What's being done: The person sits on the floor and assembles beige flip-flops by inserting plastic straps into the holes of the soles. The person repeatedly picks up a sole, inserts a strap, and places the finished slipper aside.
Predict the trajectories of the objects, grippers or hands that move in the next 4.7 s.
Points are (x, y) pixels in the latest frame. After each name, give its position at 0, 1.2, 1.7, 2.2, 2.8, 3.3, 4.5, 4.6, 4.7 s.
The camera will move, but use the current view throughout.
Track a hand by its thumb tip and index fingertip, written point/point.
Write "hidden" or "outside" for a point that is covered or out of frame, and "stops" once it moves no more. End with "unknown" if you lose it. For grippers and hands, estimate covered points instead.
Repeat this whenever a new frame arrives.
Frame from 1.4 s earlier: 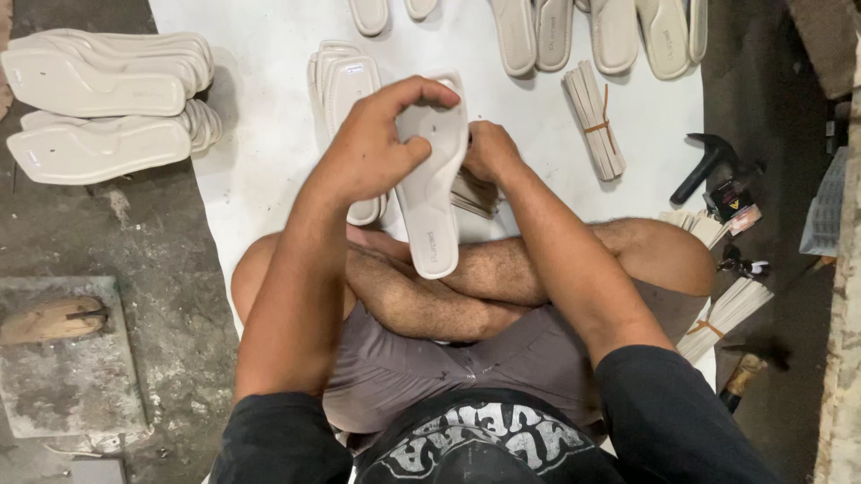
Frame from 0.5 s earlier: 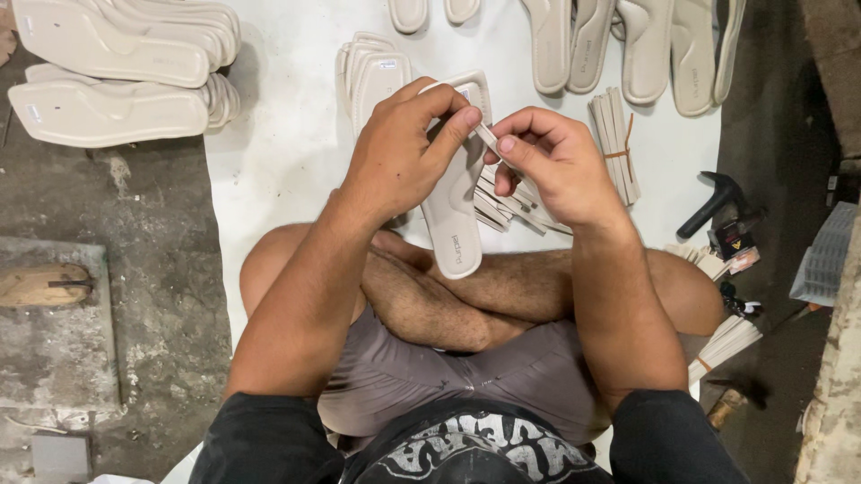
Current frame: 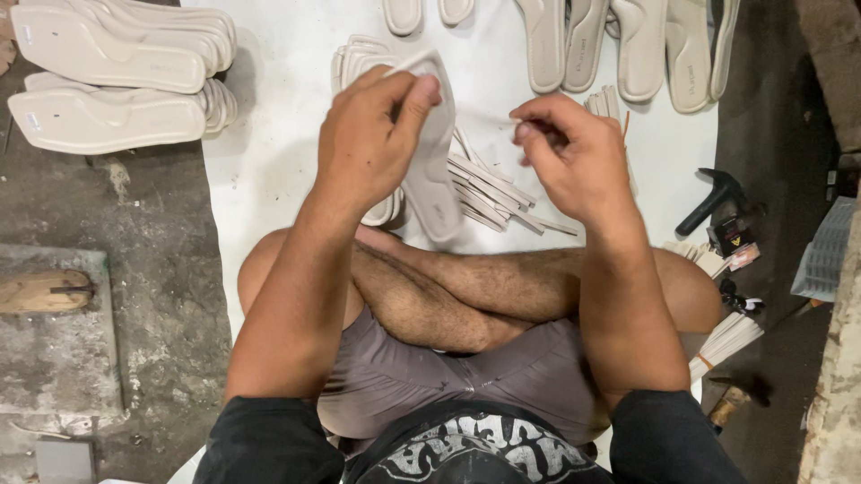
beige flip-flop sole: (429, 148) (482, 204) (483, 170) (477, 170) (498, 142) (510, 122) (491, 120) (498, 152) (508, 159)
thin beige strap: (531, 125) (482, 132) (500, 142) (536, 149) (516, 132) (529, 130) (538, 120) (430, 104) (425, 92)
left hand: (431, 85)/(428, 105) (476, 131)/(471, 130) (462, 137)/(458, 64) (482, 138)/(486, 82) (486, 135)/(491, 71) (491, 119)/(504, 79) (479, 103)/(456, 55) (487, 120)/(486, 88) (492, 120)/(497, 107)
right hand: (521, 126)/(515, 114) (486, 137)/(487, 125) (492, 141)/(497, 132) (479, 142)/(486, 140) (496, 126)/(497, 114) (503, 118)/(499, 112) (584, 105)/(541, 115) (570, 101)/(565, 73) (541, 116)/(541, 91)

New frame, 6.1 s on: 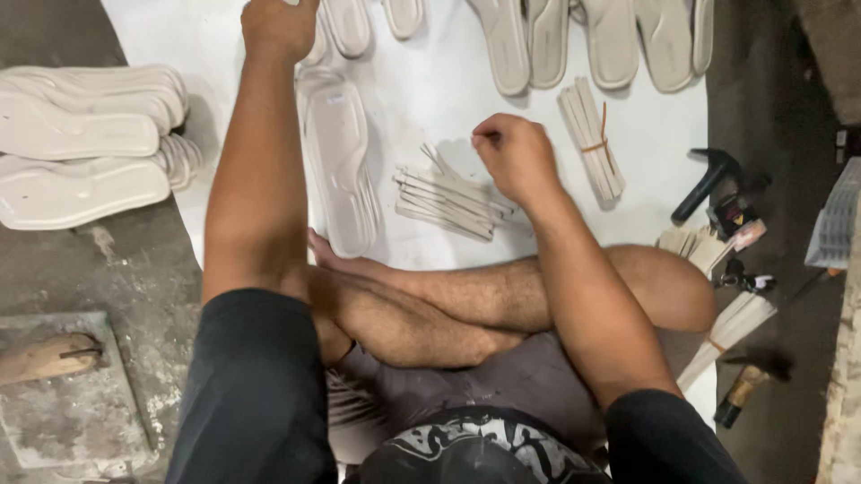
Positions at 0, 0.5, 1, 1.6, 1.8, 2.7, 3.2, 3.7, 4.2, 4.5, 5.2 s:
beige flip-flop sole: (340, 161) (340, 161) (340, 161) (340, 161) (340, 161) (340, 161) (340, 161) (340, 161) (340, 161) (351, 170) (407, 167)
thin beige strap: hidden (452, 133) (469, 183) (434, 150) (480, 195) (462, 171) (429, 187) (451, 181) (475, 148) (507, 147) (509, 146)
right hand: (475, 142)/(478, 135) (448, 140)/(452, 138) (464, 164)/(456, 167) (460, 179)/(454, 160) (465, 193)/(451, 177) (456, 180)/(456, 164) (439, 194)/(441, 182) (448, 187)/(451, 178) (463, 156)/(462, 144) (466, 142)/(471, 138) (466, 140)/(472, 138)

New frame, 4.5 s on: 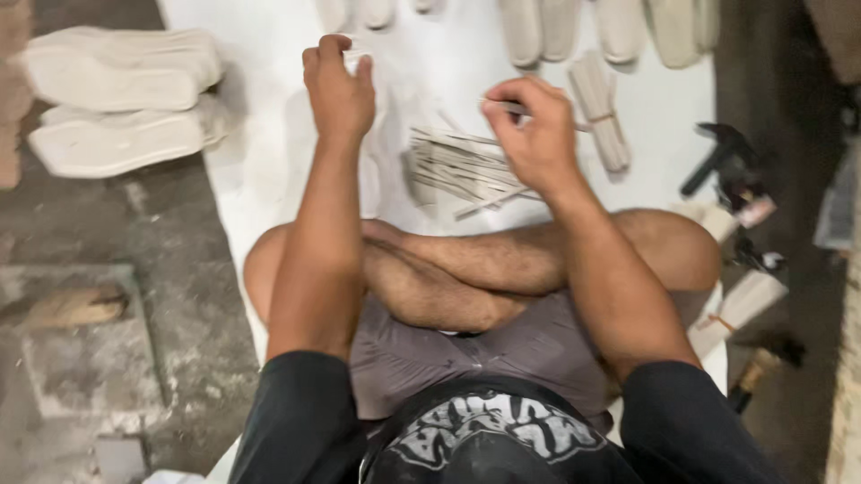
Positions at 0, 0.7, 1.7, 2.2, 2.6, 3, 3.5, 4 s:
beige flip-flop sole: (366, 141) (422, 133) (502, 142) (474, 149) (461, 126) (469, 132) (488, 124) (499, 119)
thin beige strap: (525, 113) (526, 108) (510, 108) (500, 121) (516, 101) (506, 106) (546, 89) (534, 92)
left hand: (376, 65)/(352, 50) (409, 71)/(394, 39) (498, 129)/(481, 76) (464, 116)/(468, 94) (445, 89)/(456, 66) (448, 83)/(476, 71) (305, 69)/(285, 34) (440, 117)/(408, 49)
right hand: (482, 108)/(488, 104) (482, 103)/(488, 101) (496, 111)/(510, 80) (484, 121)/(503, 103) (490, 99)/(491, 89) (486, 102)/(492, 98) (525, 82)/(525, 87) (529, 77)/(528, 83)

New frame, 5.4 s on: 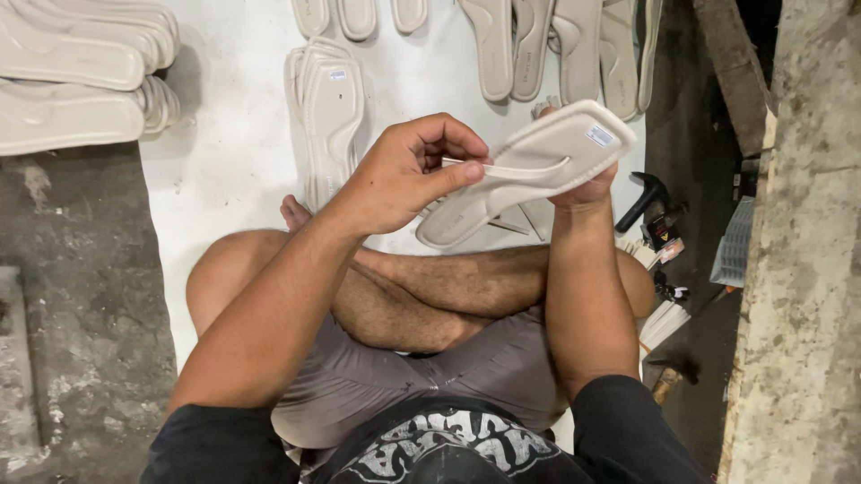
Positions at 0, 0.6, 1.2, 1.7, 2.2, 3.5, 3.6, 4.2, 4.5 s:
beige flip-flop sole: (525, 172) (512, 187) (519, 192) (532, 118) outside (275, 30) stops
beige flip-flop sole: (332, 128) (332, 128) (332, 128) (332, 128) (332, 128) (455, 210) (468, 196) (492, 174) (486, 191)
thin beige strap: (511, 171) (512, 165) (507, 164) (523, 41) hidden hidden hidden hidden hidden
thin beige strap: hidden hidden hidden hidden hidden (526, 159) (517, 180) (478, 153) (462, 152)
left hand: (479, 169)/(479, 152) (481, 147)/(481, 137) (481, 147)/(484, 143) (499, 194)/(462, 110) (299, 55)/(244, 22) (438, 134)/(445, 137) (446, 129)/(445, 133) (461, 147)/(454, 140) (452, 149)/(440, 150)
right hand: (608, 145)/(563, 107) (588, 150)/(540, 120) (572, 132)/(533, 118) (581, 96)/(559, 81) (511, 118)/(514, 103) (492, 155)/(496, 143) (490, 161)/(493, 153) (465, 156)/(465, 143) (461, 161)/(464, 147)

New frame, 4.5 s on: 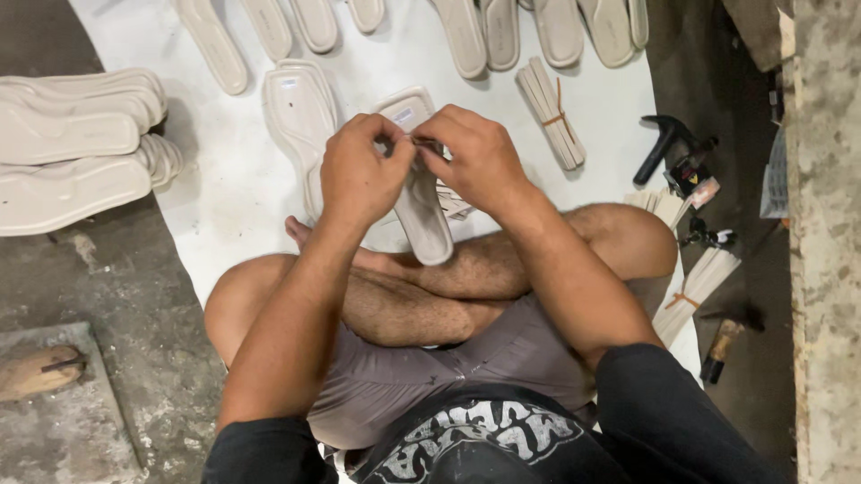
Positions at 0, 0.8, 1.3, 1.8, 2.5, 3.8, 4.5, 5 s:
beige flip-flop sole: (418, 181) (385, 178) (376, 188) (372, 190) (351, 156) (367, 188) (180, 77) outside
thin beige strap: (420, 140) (428, 131) (422, 144) (421, 140) (443, 137) (339, 90) (177, 24) hidden
left hand: (408, 139)/(399, 142) (392, 154)/(394, 88) (394, 153)/(393, 88) (398, 149)/(401, 88) (395, 127)/(407, 105) (408, 123)/(426, 114) (291, 91)/(237, 46) (221, 11)/outside
right hand: (420, 148)/(419, 134) (423, 130)/(422, 122) (415, 144)/(407, 131) (412, 131)/(414, 121) (420, 134)/(420, 130) (436, 125)/(432, 113) (455, 100)/(459, 72) (434, 97)/(437, 81)

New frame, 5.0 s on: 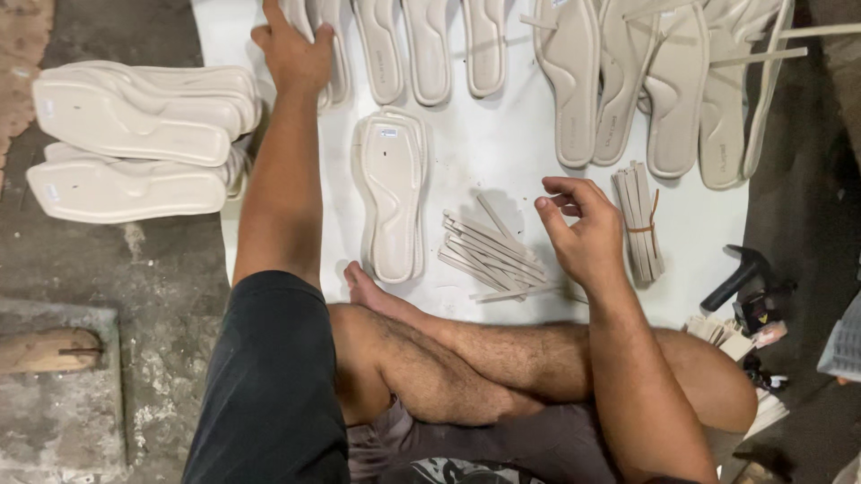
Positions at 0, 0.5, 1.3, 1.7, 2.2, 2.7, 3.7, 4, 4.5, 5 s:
beige flip-flop sole: (303, 40) (341, 115) (481, 383) stops
beige flip-flop sole: (393, 195) (393, 195) (425, 233) (420, 244) (509, 286) (533, 307) (544, 301) (544, 305) (544, 307) (534, 285)
thin beige strap: hidden (490, 211) (626, 215) (642, 229) (595, 253) (557, 258) (558, 249) (568, 255) (560, 256) (568, 258)
left hand: (326, 29)/outside (413, 126)/(343, 48) (364, 180)/(368, 108) (425, 227)/(389, 159) (483, 233)/(486, 164) (521, 251)/(514, 242) (526, 266)/(516, 200) (530, 266)/(523, 201) (528, 281)/(537, 211) (514, 270)/(522, 206)
right hand: (542, 200)/(548, 183) (502, 233)/(508, 222) (646, 214)/(657, 208) (667, 223)/(669, 219) (580, 247)/(581, 237) (538, 265)/(544, 249) (545, 245)/(555, 240) (545, 249)/(555, 242) (549, 248)/(557, 245) (545, 248)/(556, 235)

